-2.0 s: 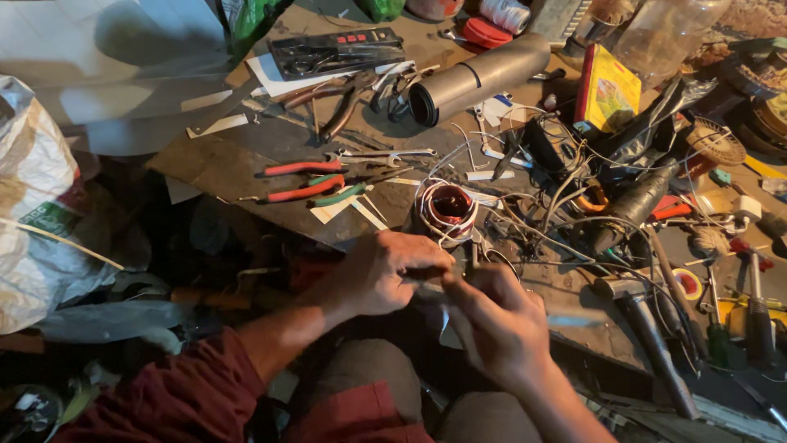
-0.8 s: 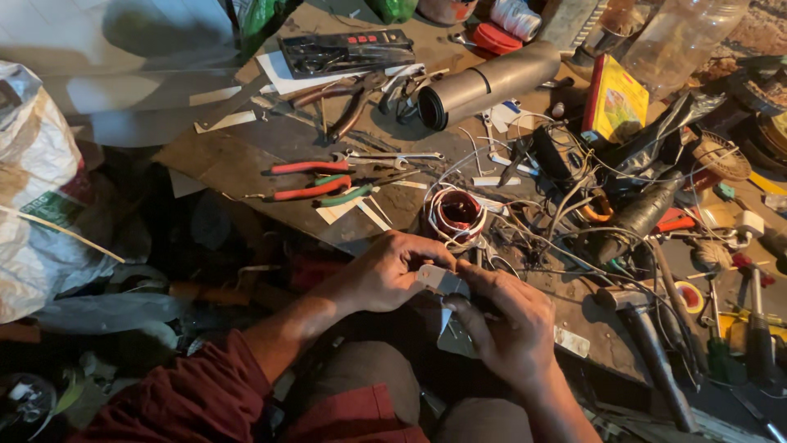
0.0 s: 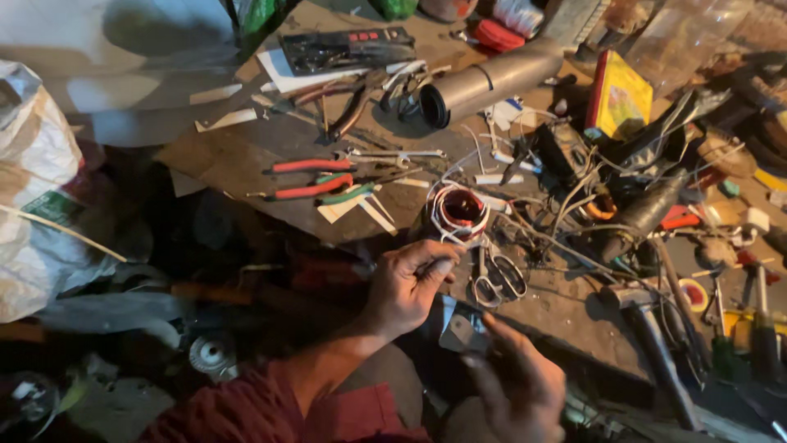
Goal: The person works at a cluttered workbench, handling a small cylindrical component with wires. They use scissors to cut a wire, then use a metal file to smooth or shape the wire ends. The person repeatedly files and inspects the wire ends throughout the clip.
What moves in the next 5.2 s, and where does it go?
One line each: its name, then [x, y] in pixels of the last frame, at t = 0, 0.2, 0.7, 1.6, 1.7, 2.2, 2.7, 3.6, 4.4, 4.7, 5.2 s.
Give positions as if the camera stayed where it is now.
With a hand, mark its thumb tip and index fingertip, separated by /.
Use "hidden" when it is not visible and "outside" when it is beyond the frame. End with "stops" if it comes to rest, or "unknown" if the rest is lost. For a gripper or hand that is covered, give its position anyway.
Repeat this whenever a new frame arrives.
flat metal file blade: [498, 363] [475, 321] [516, 337] [531, 323] [547, 346] [464, 332] [515, 352] [550, 323] [637, 402] [571, 397] [568, 392]
cylindrical motor stator with white wires: [456, 219] [456, 219] [456, 219] [456, 219] [456, 219] [456, 219] [456, 219] [456, 219] [456, 219] [456, 219] [461, 236]
left hand: [446, 262]/[452, 257] [441, 274]/[444, 268] [452, 271]/[454, 264] [441, 282]/[454, 273] [441, 272]/[450, 266] [443, 270]/[452, 263] [445, 289]/[460, 274] [428, 276]/[465, 278] [511, 441]/[518, 403] [507, 430]/[510, 414] [454, 215]/[430, 196]
right hand: [468, 351]/[486, 317] [445, 311]/[467, 278] [472, 311]/[488, 288] [464, 315]/[468, 278] [490, 329]/[502, 303] [476, 293]/[489, 271] [480, 342]/[500, 315] [473, 347]/[454, 324] [655, 391]/[700, 366] [543, 403]/[523, 377] [557, 402]/[549, 383]

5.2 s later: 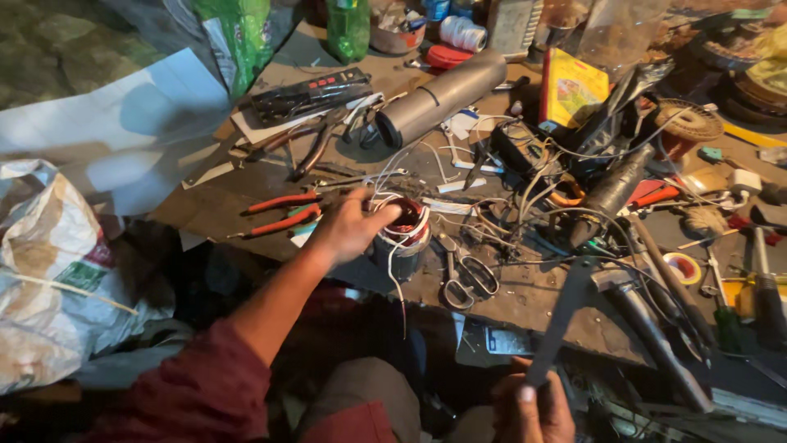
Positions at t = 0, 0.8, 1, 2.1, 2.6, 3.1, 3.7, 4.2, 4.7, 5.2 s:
flat metal file blade: [536, 375] [493, 357] [496, 359] [414, 313] [445, 295] [397, 290] [428, 296] [391, 300] [450, 344] [381, 296]
cylindrical motor stator with white wires: [401, 234] [357, 225] [341, 219] stops
left hand: [389, 214]/[372, 201] [351, 197]/[358, 170] [265, 174]/[274, 160] [363, 310]/[381, 295] [340, 297]/[372, 293] [342, 285]/[370, 286] [354, 274]/[372, 263] [358, 283]/[368, 270] [344, 294]/[370, 286] [348, 289]/[376, 286]
right hand: [524, 387]/[519, 369] [483, 375]/[491, 348] [491, 373]/[491, 359] [400, 323]/[402, 289] [419, 314]/[433, 268] [377, 319]/[353, 300] [430, 301]/[432, 284] [378, 289]/[392, 264] [421, 339]/[441, 303] [372, 312]/[367, 278]

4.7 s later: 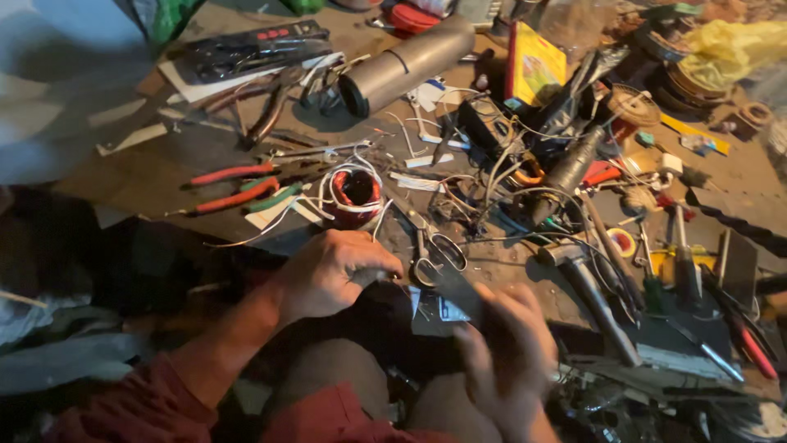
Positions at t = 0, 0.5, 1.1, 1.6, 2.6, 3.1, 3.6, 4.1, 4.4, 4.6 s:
flat metal file blade: [492, 326] [416, 280] [505, 398] [419, 321] [449, 337] [419, 326] [601, 279] [406, 278] [455, 346] [510, 293]
left hand: [362, 277]/[391, 268] [365, 272]/[395, 269] [370, 264]/[394, 250] [381, 265]/[402, 253] [403, 248]/[407, 238] [390, 267]/[403, 253] [387, 255]/[389, 251] [379, 267]/[387, 253] [370, 254]/[382, 242] [360, 260]/[383, 246]
right hand: [458, 322]/[482, 287] [404, 296]/[404, 262] [454, 378]/[470, 353] [404, 314]/[417, 292] [444, 335]/[462, 299] [412, 275]/[411, 256] [597, 294]/[587, 283] [389, 274]/[404, 243] [422, 331]/[440, 294] [465, 315]/[483, 276]

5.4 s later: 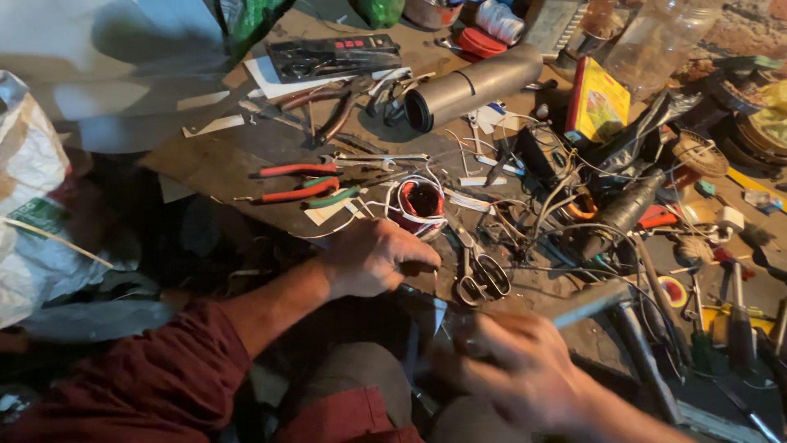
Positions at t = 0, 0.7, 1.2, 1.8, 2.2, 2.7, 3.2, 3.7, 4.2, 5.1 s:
flat metal file blade: [529, 326] [448, 288] [466, 330] [462, 283] [624, 347] [449, 304] [498, 307] [454, 297] [468, 308] [481, 308]
left hand: [404, 272]/[434, 256] [418, 268]/[433, 255] [417, 254]/[429, 248] [416, 266]/[434, 251] [436, 245]/[457, 238] [435, 253]/[440, 237] [433, 246]/[436, 237] [427, 253]/[437, 241] [432, 253]/[437, 242] [425, 265]/[437, 248]
right hand: [464, 378]/[445, 355] [435, 277]/[445, 255] [447, 328]/[451, 316] [438, 281]/[441, 258] [594, 306]/[596, 286] [448, 305]/[465, 276] [489, 288]/[503, 266] [455, 272]/[468, 239] [454, 287]/[473, 260] [456, 312]/[470, 285]

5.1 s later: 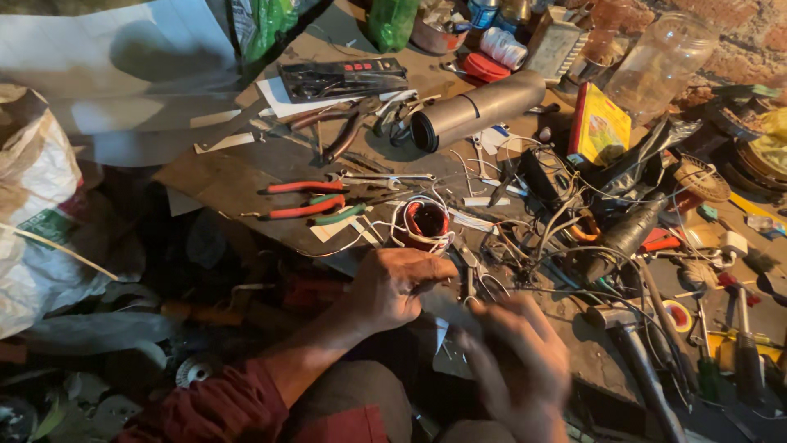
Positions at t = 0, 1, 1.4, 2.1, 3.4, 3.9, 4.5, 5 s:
flat metal file blade: [492, 335] [496, 302] [501, 304] [497, 307] [538, 284] [542, 372] [480, 322] [532, 312]
smartphone in orange case: hidden [182, 327] [180, 351] hidden hidden hidden hidden hidden
left hand: [437, 288]/[450, 272] [368, 309]/[373, 258] [307, 291]/[308, 242] [343, 306]/[348, 270] [407, 294]/[453, 283] [428, 282]/[454, 266] [447, 291]/[455, 270] [446, 287]/[461, 273]
right hand: [467, 337]/[482, 311] [475, 297]/[489, 275] [473, 294]/[490, 276] [469, 297]/[487, 277] [467, 319]/[454, 305] [524, 372]/[541, 347] [464, 310]/[478, 289] [487, 327]/[507, 293]

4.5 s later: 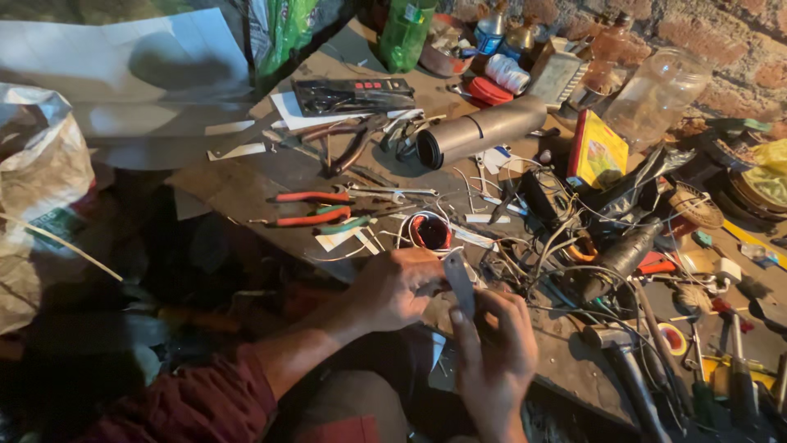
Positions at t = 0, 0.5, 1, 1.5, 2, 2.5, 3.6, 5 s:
flat metal file blade: [477, 332] [529, 324] [500, 364] [544, 418] [491, 367] [467, 334] [465, 376] [475, 376]
left hand: [445, 301]/[453, 281] [444, 297]/[459, 284] [439, 305]/[453, 286] [461, 357]/[476, 306] [461, 379]/[465, 338] [407, 333]/[418, 325] [384, 363]/[392, 385] [429, 346]/[453, 326]
right hand: [461, 320]/[476, 300] [483, 337]/[504, 304] [494, 387]/[503, 360] [538, 415]/[544, 390] [494, 344]/[487, 325] [432, 328]/[429, 313] [483, 359]/[450, 355] [454, 358]/[469, 336]

